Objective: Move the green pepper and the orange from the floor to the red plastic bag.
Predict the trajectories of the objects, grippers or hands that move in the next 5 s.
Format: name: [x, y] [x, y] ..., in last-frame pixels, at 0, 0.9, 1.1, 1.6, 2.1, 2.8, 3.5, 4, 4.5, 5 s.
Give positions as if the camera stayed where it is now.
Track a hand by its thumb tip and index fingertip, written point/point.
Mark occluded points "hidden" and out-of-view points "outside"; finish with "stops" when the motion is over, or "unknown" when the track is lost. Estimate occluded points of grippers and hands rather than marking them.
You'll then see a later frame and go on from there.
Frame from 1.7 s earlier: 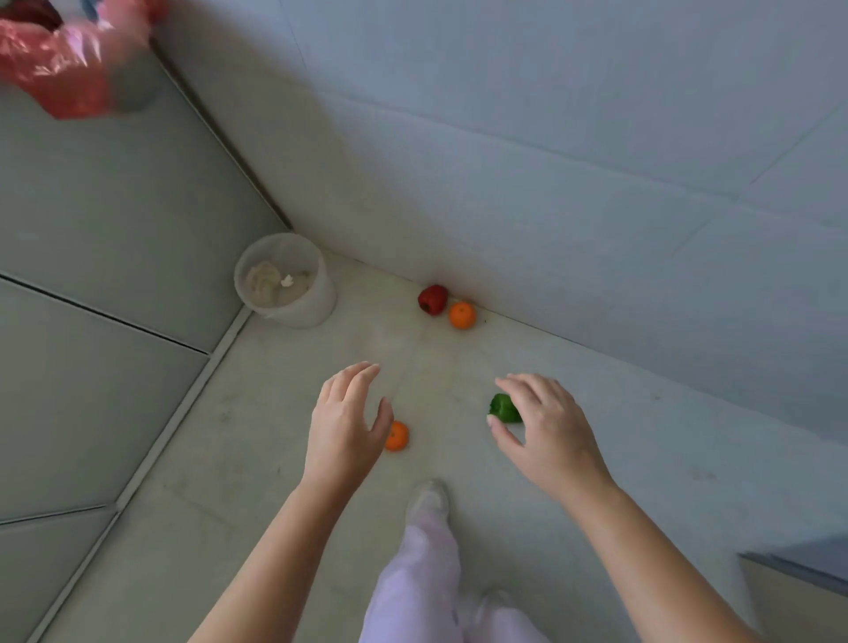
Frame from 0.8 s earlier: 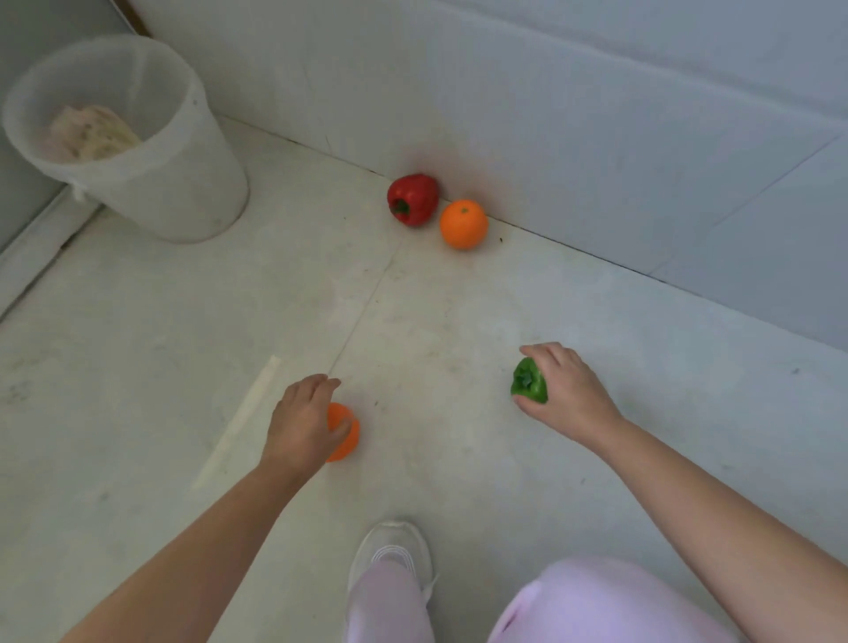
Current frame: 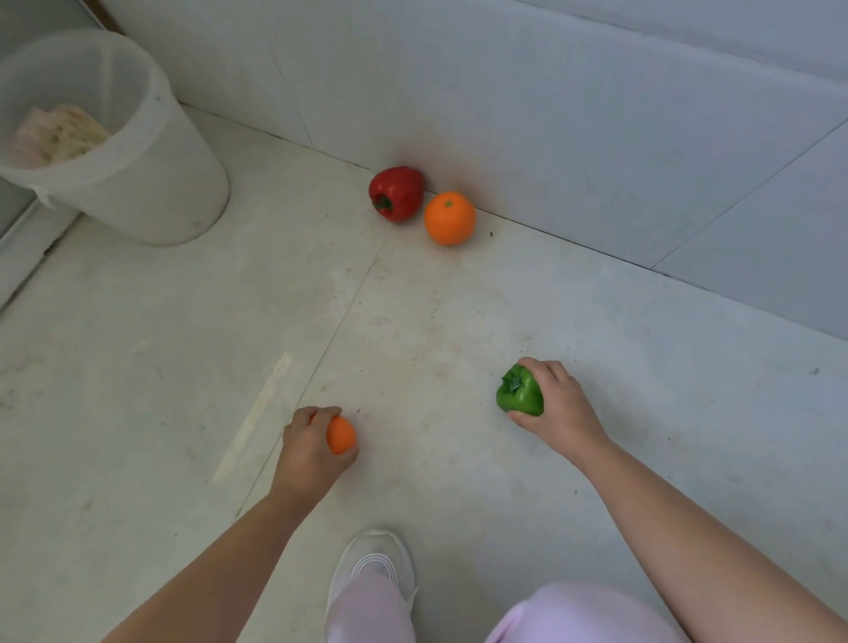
green bell pepper: [522, 390] [676, 403] hidden hidden hidden hidden hidden hidden hidden hidden
small orange: [334, 436] [365, 473] hidden hidden hidden hidden hidden hidden hidden hidden
left hand: [354, 445]/[337, 408] [406, 430]/[376, 373] [345, 521]/[272, 412] unknown
right hand: [509, 411]/[518, 360] [604, 439]/[704, 323] unknown

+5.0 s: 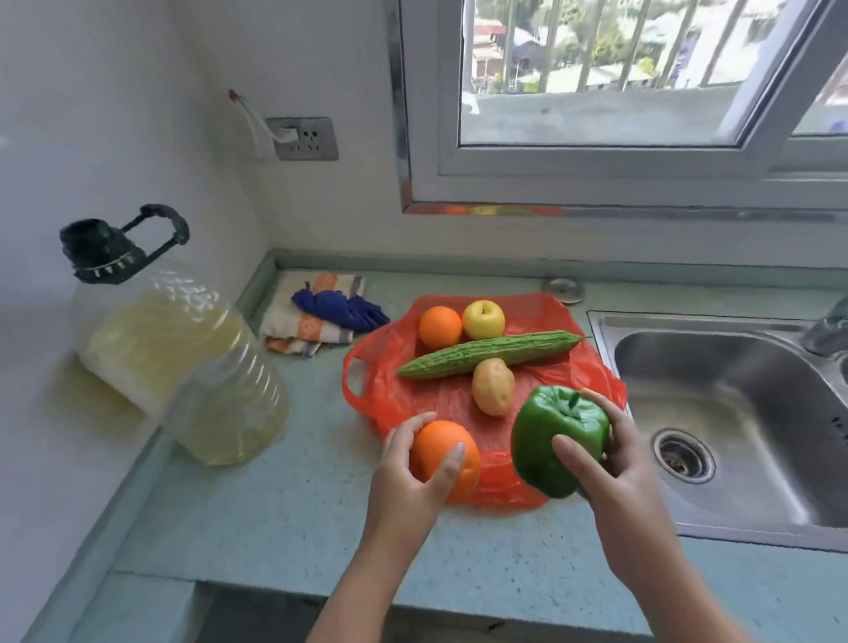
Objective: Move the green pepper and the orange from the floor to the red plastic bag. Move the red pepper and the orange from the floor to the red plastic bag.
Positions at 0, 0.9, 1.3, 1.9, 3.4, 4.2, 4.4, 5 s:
green bell pepper: [559, 440] [541, 373] [539, 363] [531, 356] [542, 363] hidden hidden hidden
small orange: [444, 460] [452, 375] [460, 371] [452, 375] [453, 380] hidden hidden hidden
left hand: [463, 450]/[442, 414] [477, 384]/[449, 360] [481, 380]/[457, 363] [475, 389]/[454, 371] [577, 482]/[591, 452] outside unknown
right hand: [560, 457]/[577, 389] [525, 375]/[557, 351] [520, 368]/[557, 348] [511, 364]/[551, 342] [651, 528]/[684, 507] unknown

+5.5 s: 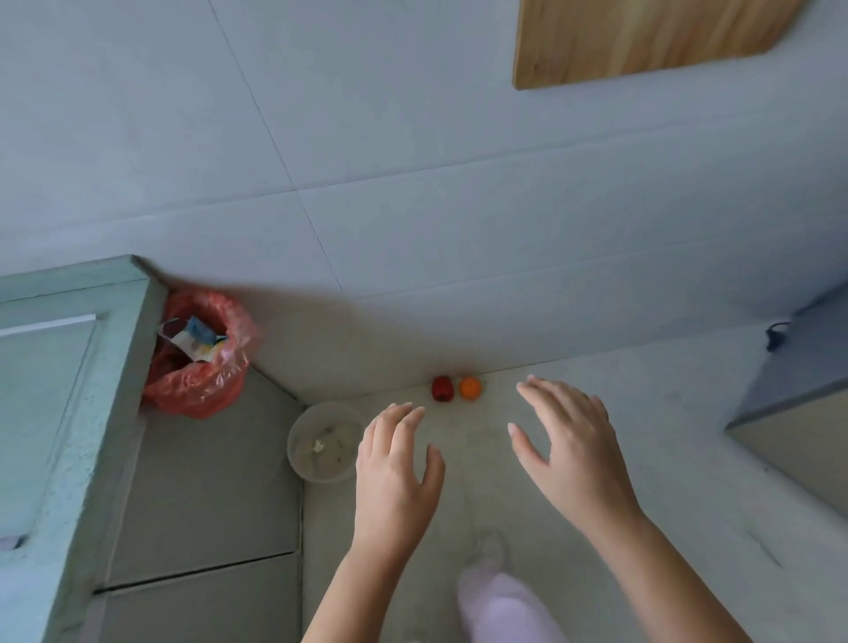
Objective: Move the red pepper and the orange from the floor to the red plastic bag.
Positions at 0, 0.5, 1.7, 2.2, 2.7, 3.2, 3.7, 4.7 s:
red bell pepper: [443, 388] [443, 388] [443, 388] [445, 388] [455, 382] [473, 370] [510, 344] [748, 304]
large orange: [470, 387] [470, 387] [470, 387] [464, 389] [477, 382] [503, 371] [554, 352] outside
left hand: [429, 443]/[420, 410] [448, 374]/[445, 359] [450, 395]/[442, 380] [454, 391]/[441, 376] [461, 388]/[454, 369] [481, 372]/[472, 356] [528, 344]/[513, 322] [786, 298]/[795, 264]
right hand: [515, 420]/[521, 389] [503, 363]/[507, 352] [466, 392]/[467, 376] [459, 395]/[463, 377] [471, 384]/[474, 367] [492, 372]/[506, 353] [540, 350]/[566, 327] outside

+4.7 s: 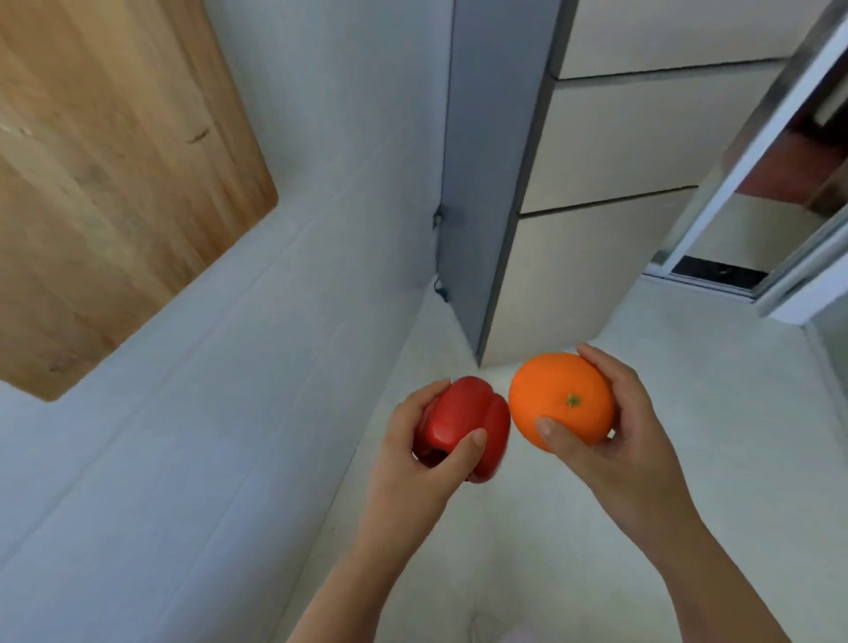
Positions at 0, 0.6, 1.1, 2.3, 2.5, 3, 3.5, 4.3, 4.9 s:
red bell pepper: [462, 428] [733, 454] outside hidden hidden hidden hidden hidden hidden
large orange: [562, 402] outside hidden hidden hidden hidden hidden hidden hidden
left hand: [487, 440]/[457, 381] [777, 490]/[758, 397] outside unknown
right hand: [528, 427]/[581, 346] outside unknown

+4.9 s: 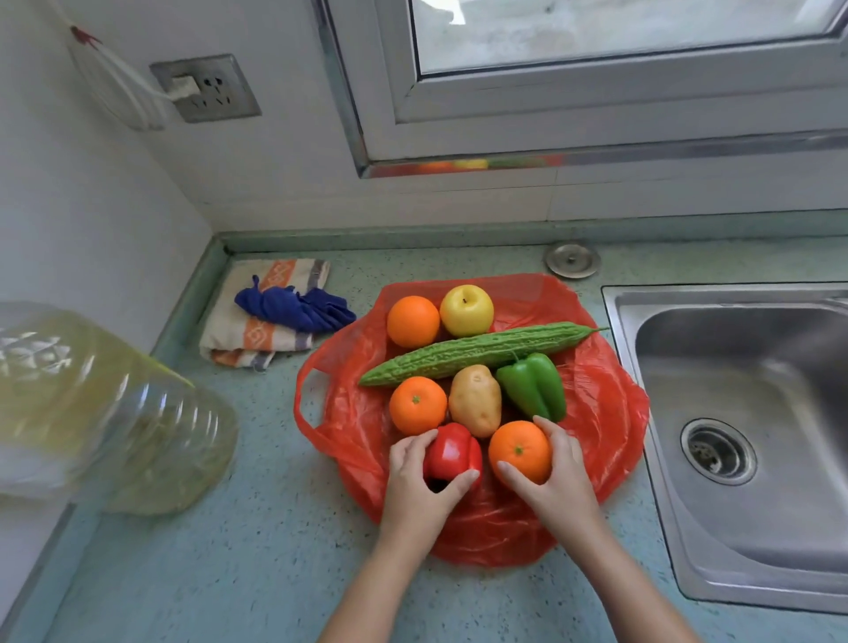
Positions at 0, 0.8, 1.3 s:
left hand: [476, 472]/[441, 426] [487, 484]/[448, 422] [488, 498]/[448, 429]
right hand: [496, 466]/[529, 413] [494, 466]/[541, 415] [504, 471]/[548, 419]

